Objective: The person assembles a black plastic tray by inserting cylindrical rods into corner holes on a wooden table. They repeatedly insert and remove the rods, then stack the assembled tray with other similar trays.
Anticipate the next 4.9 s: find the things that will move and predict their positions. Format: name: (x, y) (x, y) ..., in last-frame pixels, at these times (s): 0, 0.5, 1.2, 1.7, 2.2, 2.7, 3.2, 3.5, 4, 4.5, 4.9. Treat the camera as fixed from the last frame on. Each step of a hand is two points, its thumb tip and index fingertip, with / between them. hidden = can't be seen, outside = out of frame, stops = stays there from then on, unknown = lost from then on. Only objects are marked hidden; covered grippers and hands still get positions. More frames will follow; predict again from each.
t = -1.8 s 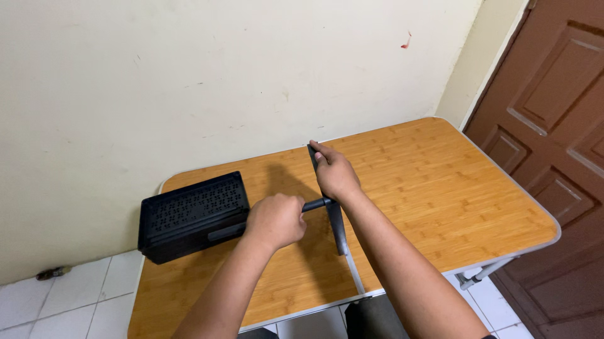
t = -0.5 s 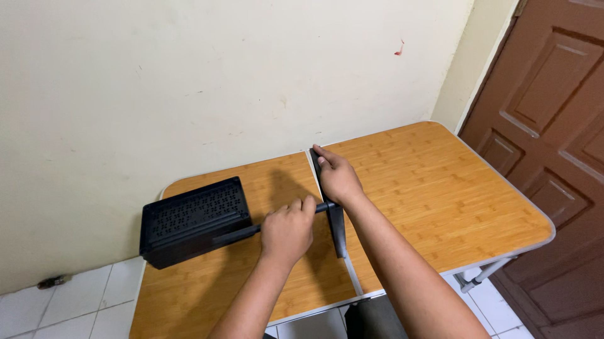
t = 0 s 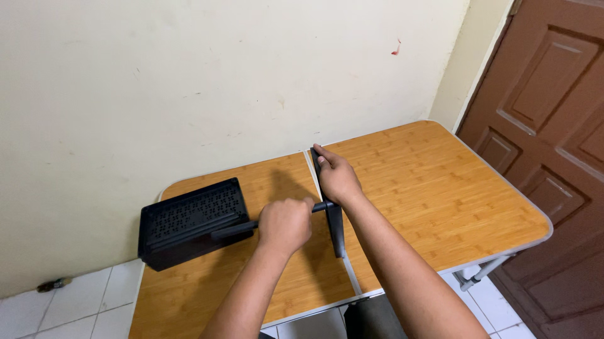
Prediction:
black cylindrical rod: (270, 221) (272, 216) (268, 215) (263, 206) (267, 212) stops
left hand: (301, 216)/(304, 212) (299, 222)/(302, 223) (304, 208)/(302, 210) (300, 199)/(297, 197) (298, 212)/(300, 211) (303, 216)/(299, 218) (307, 216)/(305, 193) (302, 213)/(303, 198) (301, 210)/(304, 210) (301, 214)/(302, 217) (298, 214)/(308, 190)

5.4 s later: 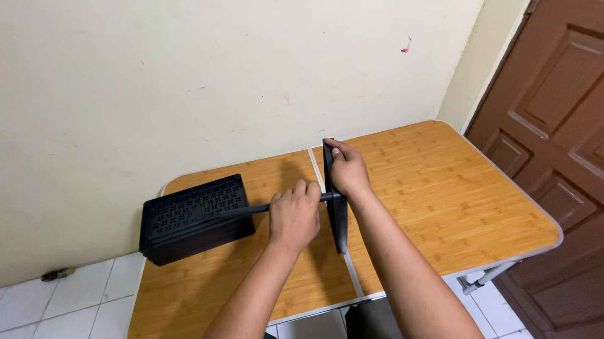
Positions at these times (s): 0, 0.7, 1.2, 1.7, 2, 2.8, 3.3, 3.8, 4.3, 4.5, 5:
left hand: (310, 206)/(310, 198) (305, 217)/(311, 216) (306, 214)/(308, 214) (316, 217)/(319, 198) (312, 207)/(315, 202) (307, 215)/(312, 214) (313, 207)/(317, 198) (310, 215)/(312, 213) (311, 209)/(316, 187) (319, 205)/(316, 190) (316, 210)/(315, 212)

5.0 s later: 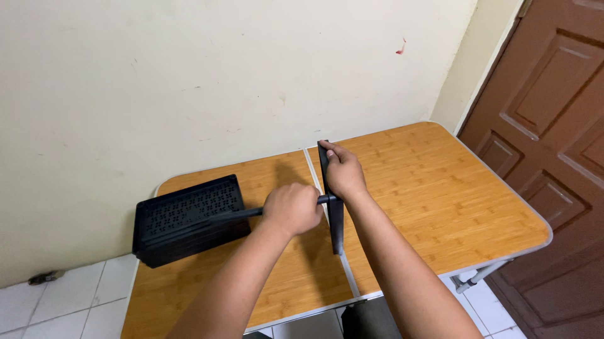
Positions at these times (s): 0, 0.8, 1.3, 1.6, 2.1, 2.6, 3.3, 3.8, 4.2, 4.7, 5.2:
black cylindrical rod: (270, 209) (269, 206) (271, 207) (271, 208) (270, 212) (271, 207) (271, 210) (267, 208) (268, 209) (268, 211) (279, 218)
left hand: (313, 208)/(311, 209) (324, 205)/(316, 196) (329, 206)/(317, 203) (328, 208)/(317, 208) (325, 207)/(317, 215) (322, 208)/(313, 201) (321, 200)/(318, 204) (315, 210)/(307, 205) (316, 211)/(306, 207) (314, 216)/(303, 209) (314, 216)/(308, 211)
right hand: (330, 150)/(321, 141) (333, 149)/(324, 141) (333, 149)/(325, 141) (331, 151)/(322, 142) (328, 153)/(319, 143) (333, 150)/(324, 140) (334, 151)/(325, 142) (329, 153)/(321, 144) (315, 160)/(325, 145) (315, 165)/(326, 146) (321, 165)/(333, 145)

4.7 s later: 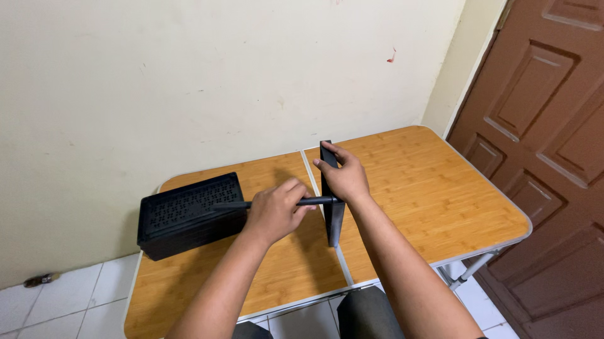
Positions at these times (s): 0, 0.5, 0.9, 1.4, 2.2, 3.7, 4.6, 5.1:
black perforated plastic tray: (331, 196) (333, 195) (346, 196) (345, 214) (322, 234) stops
black cylindrical rod: (272, 203) (282, 211) (300, 225) (298, 244) (296, 250) (241, 228) (176, 218) (185, 211)
left hand: (315, 208)/(304, 202) (314, 208)/(308, 204) (333, 211)/(332, 210) (325, 237)/(326, 226) (311, 251)/(319, 238) (228, 235)/(226, 230) (133, 238)/(140, 226) (145, 222)/(148, 215)
right hand: (315, 162)/(325, 145) (321, 162)/(332, 144) (349, 163)/(354, 143) (376, 193)/(378, 179) (368, 229)/(371, 216) (287, 218)/(287, 211) (216, 206)/(211, 203) (216, 199)/(212, 195)

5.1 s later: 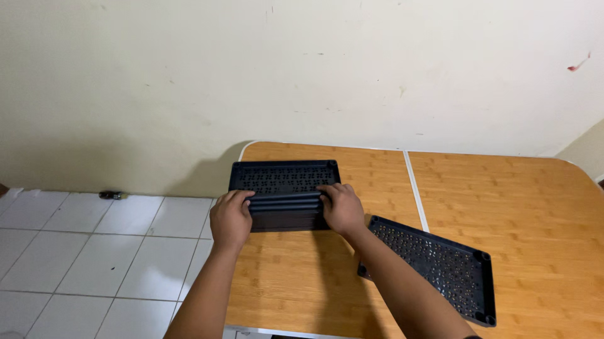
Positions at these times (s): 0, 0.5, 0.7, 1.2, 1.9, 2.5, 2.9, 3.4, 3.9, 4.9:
black perforated plastic tray: (429, 267) (429, 267) (429, 267) (429, 267) (429, 267) (429, 267) (420, 276) (425, 261) (411, 226) (279, 185)
left hand: (246, 200)/(251, 193) (250, 199)/(256, 189) (254, 197)/(255, 192) (273, 206)/(257, 184) (287, 234)/(277, 202) (385, 271)/(376, 238) (371, 274)/(368, 243) (369, 265)/(370, 237) (357, 234)/(358, 200) (220, 203)/(219, 178)
right hand: (323, 196)/(319, 189) (324, 193)/(324, 181) (321, 195)/(325, 182) (317, 204)/(327, 181) (371, 224)/(384, 196) (490, 281)/(518, 263) (484, 307)/(493, 285) (499, 292)/(501, 274) (480, 250)/(491, 228) (336, 190)/(340, 172)

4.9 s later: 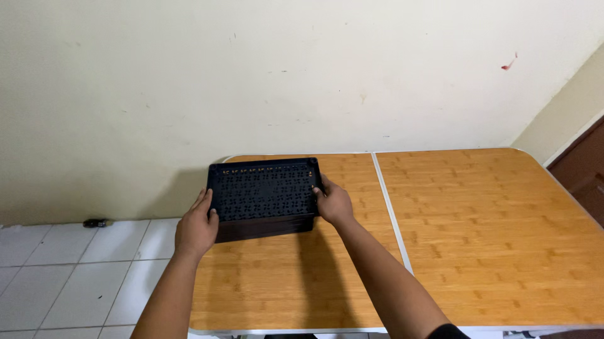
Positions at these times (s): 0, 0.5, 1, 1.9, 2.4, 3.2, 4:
black perforated plastic tray: (264, 190) (264, 189) (265, 194) (266, 206) (267, 203) (294, 194) (413, 210)
left hand: (211, 211)/(209, 189) (215, 210)/(201, 191) (217, 212)/(210, 189) (217, 225)/(207, 201) (215, 220)/(209, 194) (237, 220)/(231, 193) (361, 223)/(354, 190)
right hand: (316, 189)/(319, 173) (313, 181)/(313, 173) (313, 195)/(313, 183) (317, 208)/(319, 193) (319, 206)/(324, 187) (353, 195)/(352, 172) (480, 224)/(480, 205)

